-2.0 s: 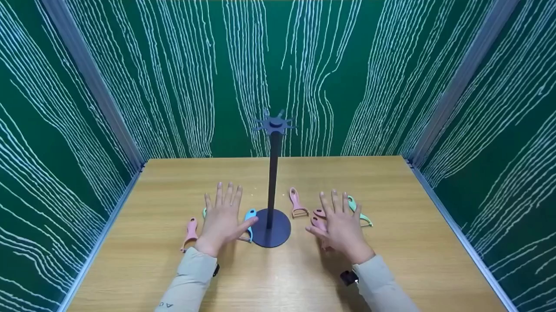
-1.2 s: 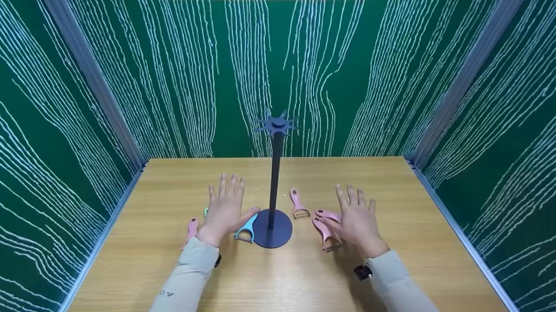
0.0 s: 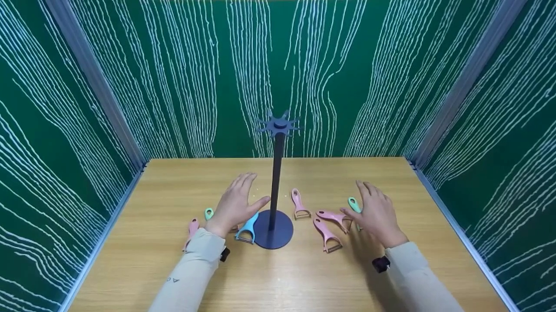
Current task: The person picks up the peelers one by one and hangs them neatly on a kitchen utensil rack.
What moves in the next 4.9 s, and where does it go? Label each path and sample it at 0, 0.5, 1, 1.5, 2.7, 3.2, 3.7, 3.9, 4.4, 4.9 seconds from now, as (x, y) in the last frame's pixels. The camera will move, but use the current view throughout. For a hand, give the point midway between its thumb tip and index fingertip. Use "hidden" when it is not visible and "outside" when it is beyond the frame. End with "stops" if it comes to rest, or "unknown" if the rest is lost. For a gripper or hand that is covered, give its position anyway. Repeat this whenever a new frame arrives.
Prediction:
mint green peeler: (356, 210) (356, 210) (356, 210) (356, 210) (355, 209) (355, 209) (355, 210) (355, 210) (354, 203) (350, 192)
left hand: (274, 184) (281, 184) (290, 186) (292, 191) stops
right hand: (362, 193) (367, 192) (369, 194) (373, 197) (366, 204) (367, 207) (366, 212) (366, 210) (365, 203) (362, 191)

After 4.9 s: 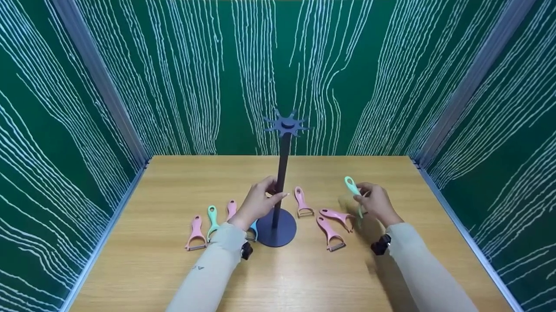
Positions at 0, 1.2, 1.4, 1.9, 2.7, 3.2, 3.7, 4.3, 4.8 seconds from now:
mint green peeler: (354, 191) (336, 182) (333, 181) (326, 177) (317, 169) (312, 162) (306, 157) (299, 157) (291, 158)
right hand: (366, 190) (346, 182) (344, 180) (334, 176) (326, 167) (323, 160) (318, 155) (309, 154) (302, 157)

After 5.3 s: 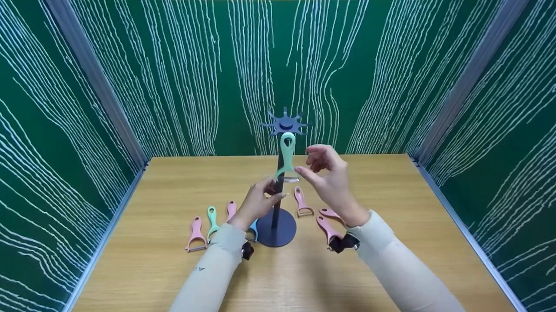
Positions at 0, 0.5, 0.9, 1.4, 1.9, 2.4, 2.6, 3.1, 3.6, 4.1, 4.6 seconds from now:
right hand: (313, 157) (331, 160) (336, 162) (341, 167) (343, 175) (344, 183) (344, 186) (346, 193) (347, 201) (344, 207) (344, 210)

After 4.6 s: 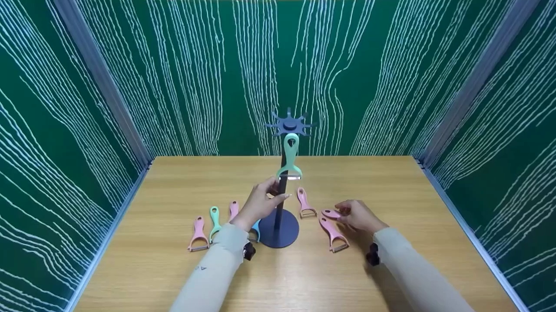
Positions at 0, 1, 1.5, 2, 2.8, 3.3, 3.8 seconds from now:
pink peeler: (336, 216) (342, 205) (339, 198) (332, 193) (326, 188) (328, 182) (329, 176)
right hand: (348, 212) (352, 203) (349, 195) (341, 192) (333, 185) (335, 178) (336, 173)

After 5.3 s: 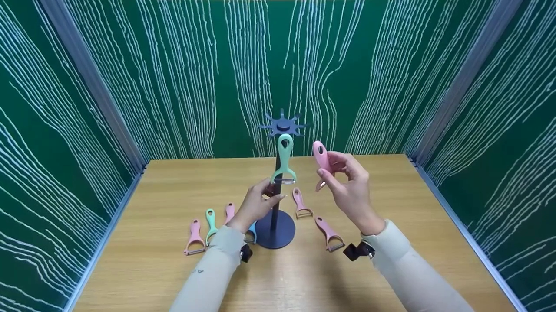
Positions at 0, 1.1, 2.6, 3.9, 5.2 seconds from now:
pink peeler: (323, 163) (307, 151) (293, 156) stops
right hand: (333, 161) (319, 148) (304, 156) (332, 167) (334, 193)

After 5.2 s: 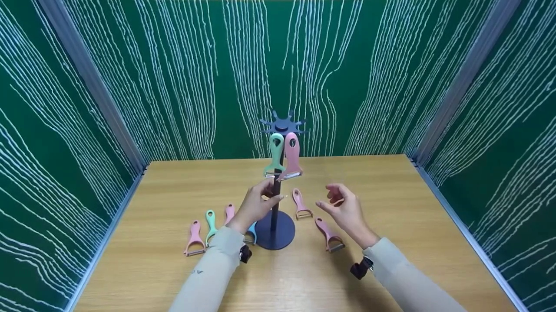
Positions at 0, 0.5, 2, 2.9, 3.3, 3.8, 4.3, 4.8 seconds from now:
pink peeler: (328, 234) (328, 234) (326, 231) (326, 228) (326, 221) (325, 214) (324, 211) (321, 205)
right hand: (333, 194) (330, 204) (333, 225) (335, 223) (334, 216) (334, 210) (332, 207) (329, 201)

